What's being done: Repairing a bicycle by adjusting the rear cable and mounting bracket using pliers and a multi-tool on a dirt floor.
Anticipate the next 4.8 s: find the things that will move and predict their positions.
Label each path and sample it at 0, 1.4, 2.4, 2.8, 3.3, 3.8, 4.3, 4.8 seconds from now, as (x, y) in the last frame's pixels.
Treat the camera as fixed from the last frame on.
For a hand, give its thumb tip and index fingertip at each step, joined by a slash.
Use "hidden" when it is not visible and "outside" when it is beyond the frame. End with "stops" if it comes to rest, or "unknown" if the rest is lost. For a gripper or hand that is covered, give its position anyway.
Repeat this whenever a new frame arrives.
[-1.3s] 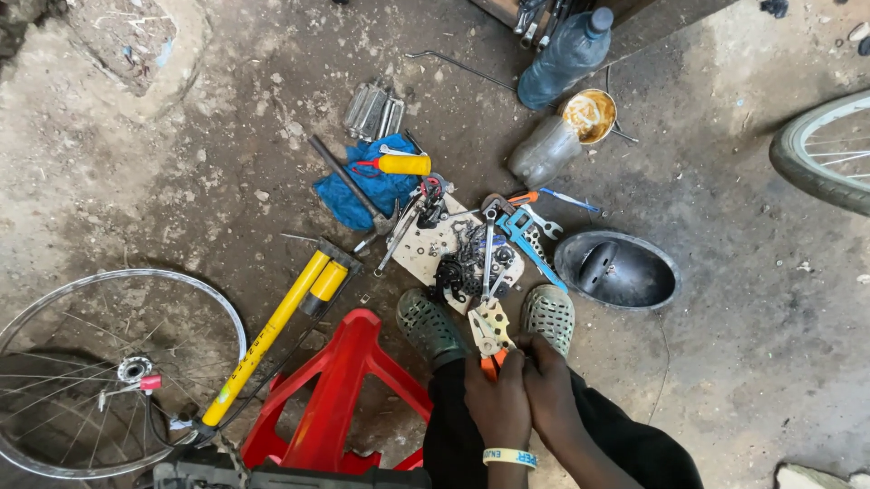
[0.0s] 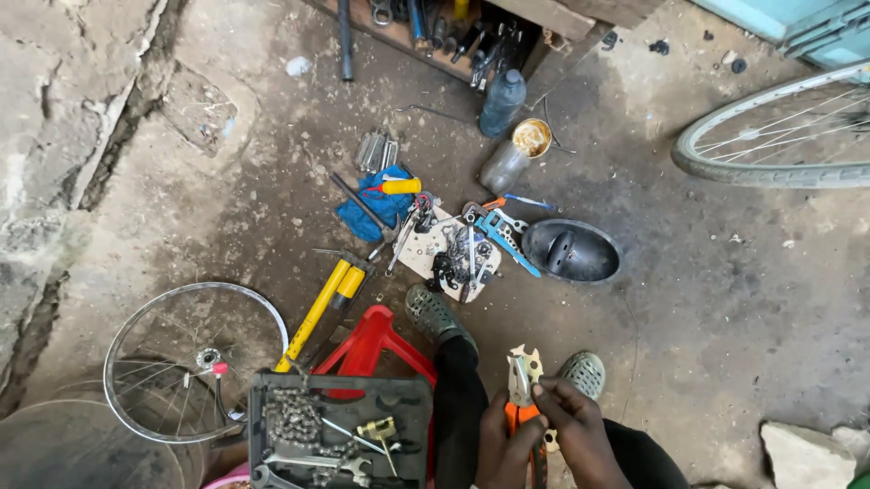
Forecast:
orange-handled pliers: (523, 410) outside outside outside outside outside outside outside
flat metal multi-hole wrench: (536, 394) hidden outside outside outside outside outside outside
left hand: (545, 407)/(541, 375) outside outside outside outside outside outside outside
right hand: (537, 386)/(530, 387) outside outside outside outside outside outside outside

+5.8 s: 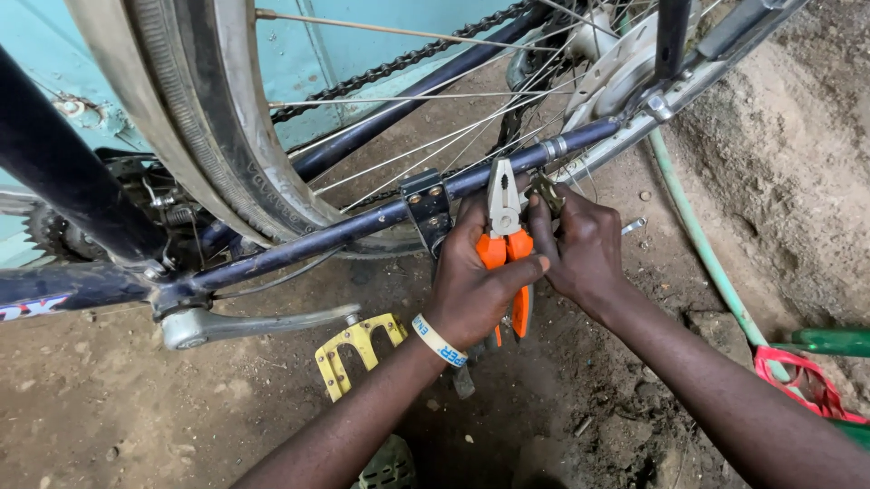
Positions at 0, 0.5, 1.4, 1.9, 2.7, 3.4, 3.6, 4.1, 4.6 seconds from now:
orange-handled pliers: (506, 244) (503, 245) (503, 244) (502, 244) (502, 245) (502, 247) (502, 247) (505, 245) (504, 265)
flat metal multi-hole wrench: (548, 198) (544, 204) (545, 202) (544, 199) (545, 196) (543, 196) (542, 195) (564, 197) (556, 224)
left hand: (543, 257)/(527, 196) (544, 262)/(529, 208) (540, 263)/(528, 189) (541, 262)/(527, 193) (542, 260)/(526, 193) (535, 263)/(522, 200) (536, 262)/(521, 200) (538, 256)/(534, 199) (544, 275)/(531, 201)
right hand: (534, 203)/(541, 193) (533, 204)/(540, 193) (522, 201)/(525, 196) (526, 198)/(526, 194) (530, 199)/(529, 191) (528, 196)/(527, 180) (526, 193)/(520, 182) (538, 168)/(536, 177) (524, 199)/(524, 223)

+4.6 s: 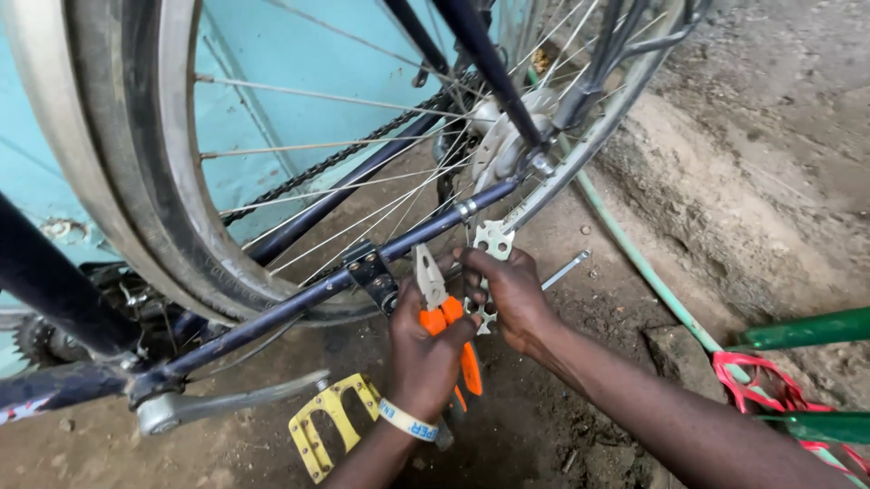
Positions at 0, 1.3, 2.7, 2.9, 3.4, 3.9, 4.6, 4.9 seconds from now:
orange-handled pliers: (442, 314) (408, 355) (406, 362) (407, 359) stops
flat metal multi-hole wrench: (485, 272) (526, 339) (481, 327) (480, 327) (498, 349) (530, 326) (539, 323) (541, 329)
thin steel cable with black housing: (459, 265) (458, 333) (457, 339) (457, 341) (459, 330) (467, 331) stops
left hand: (477, 318)/(456, 256) (447, 331)/(438, 304) (438, 331)/(441, 312) (440, 332)/(442, 312) (439, 328)/(443, 307) stops
right hand: (456, 254)/(458, 274) (498, 332)/(505, 345) (471, 347)/(459, 338) (470, 346)/(460, 337) (491, 336)/(474, 331) (581, 298)/(556, 308) (567, 302)/(527, 282) (524, 326)/(536, 326)

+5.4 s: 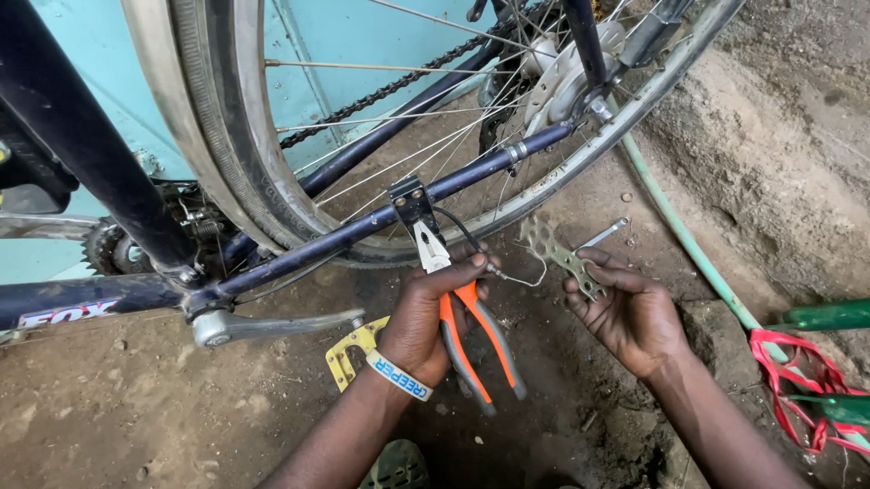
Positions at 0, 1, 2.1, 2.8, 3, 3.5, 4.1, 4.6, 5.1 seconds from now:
orange-handled pliers: (453, 292) (453, 300) (465, 285) (454, 252) (476, 221) (478, 231) (483, 245) (480, 254) (465, 250)
flat metal multi-hole wrench: (561, 258) (578, 303) outside hidden hidden hidden outside (637, 148) (698, 174)
thin steel cable with black housing: (506, 276) (510, 322) (573, 283) (626, 227) (627, 210) (608, 189) (554, 232) (529, 226) (562, 195)
left hand: (485, 260)/(484, 248) (487, 278)/(482, 268) (501, 253)/(504, 245) (489, 234)/(500, 208) (510, 207)/(513, 175) (523, 227)/(524, 215) (528, 245)/(525, 220) (537, 256)/(540, 216) (523, 224)/(518, 218)
right hand: (594, 274)/(577, 252) (555, 345)/(533, 298) (839, 276)/(808, 263) outside outside unknown

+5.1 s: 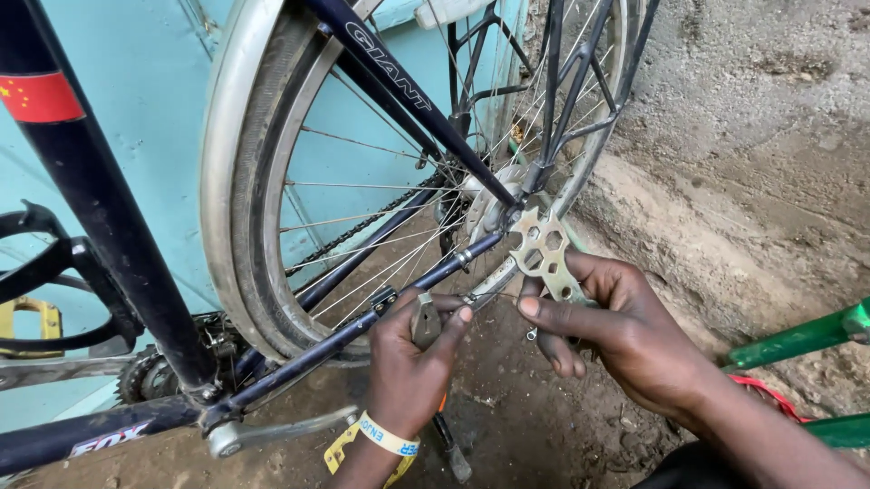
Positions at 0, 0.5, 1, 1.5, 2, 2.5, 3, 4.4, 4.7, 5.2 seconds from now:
orange-handled pliers: (428, 342) (443, 357) (422, 392) (413, 403) (424, 418) (419, 412) (435, 430) (432, 427) (431, 421) (428, 420)
flat metal multi-hole wrench: (557, 276) (524, 295) (537, 264) (532, 266) (527, 269) (532, 261) (536, 262) (525, 311) (522, 314) (532, 305)
thin steel cable with black housing: (487, 295) (498, 312) (483, 326) (480, 314) (498, 320) (487, 328) (525, 340) (511, 343) (505, 334) (504, 332)
left hand: (469, 317)/(464, 313) (490, 327)/(493, 310) (455, 337)/(461, 353) (443, 350)/(457, 336) (472, 373)/(488, 352) (455, 357)/(472, 346) (485, 385)/(495, 379) (475, 372)/(485, 373) (471, 365)/(478, 363) (468, 365)/(476, 364)
right hand: (524, 312)/(536, 312) (513, 333)/(504, 304) (584, 265)/(535, 263) (585, 264)/(536, 267) (580, 265)/(536, 266) (546, 286)/(546, 265) (530, 297)/(527, 290) (552, 308)/(517, 290) (545, 313)/(507, 299) (556, 303)/(521, 287)

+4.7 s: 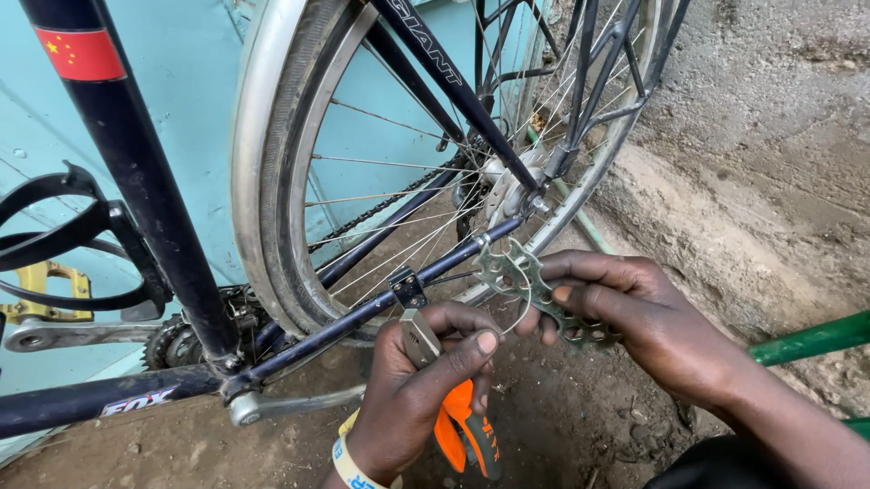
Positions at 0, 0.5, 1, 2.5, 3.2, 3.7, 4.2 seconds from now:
orange-handled pliers: (450, 393) (447, 391) (446, 365) (373, 457) (455, 478) (431, 412) (443, 317)
flat metal multi-hole wrench: (541, 295) (551, 286) (530, 338) (541, 299) (509, 300) (512, 309) (499, 306)
thin steel cable with black housing: (525, 312) (524, 310) (470, 295) (483, 280) (501, 336) (485, 282) (477, 267)
left hand: (491, 340)/(498, 338) (489, 339)/(495, 340) (466, 304)/(472, 300) (438, 427)/(386, 391) outside (484, 396)/(495, 381) (465, 303)/(473, 281)
right hand: (566, 293)/(526, 280) (577, 284)/(540, 268) (530, 339)/(496, 312) (555, 309)/(548, 303) (503, 305)/(496, 287) (510, 311)/(500, 269) (499, 315)/(484, 292)

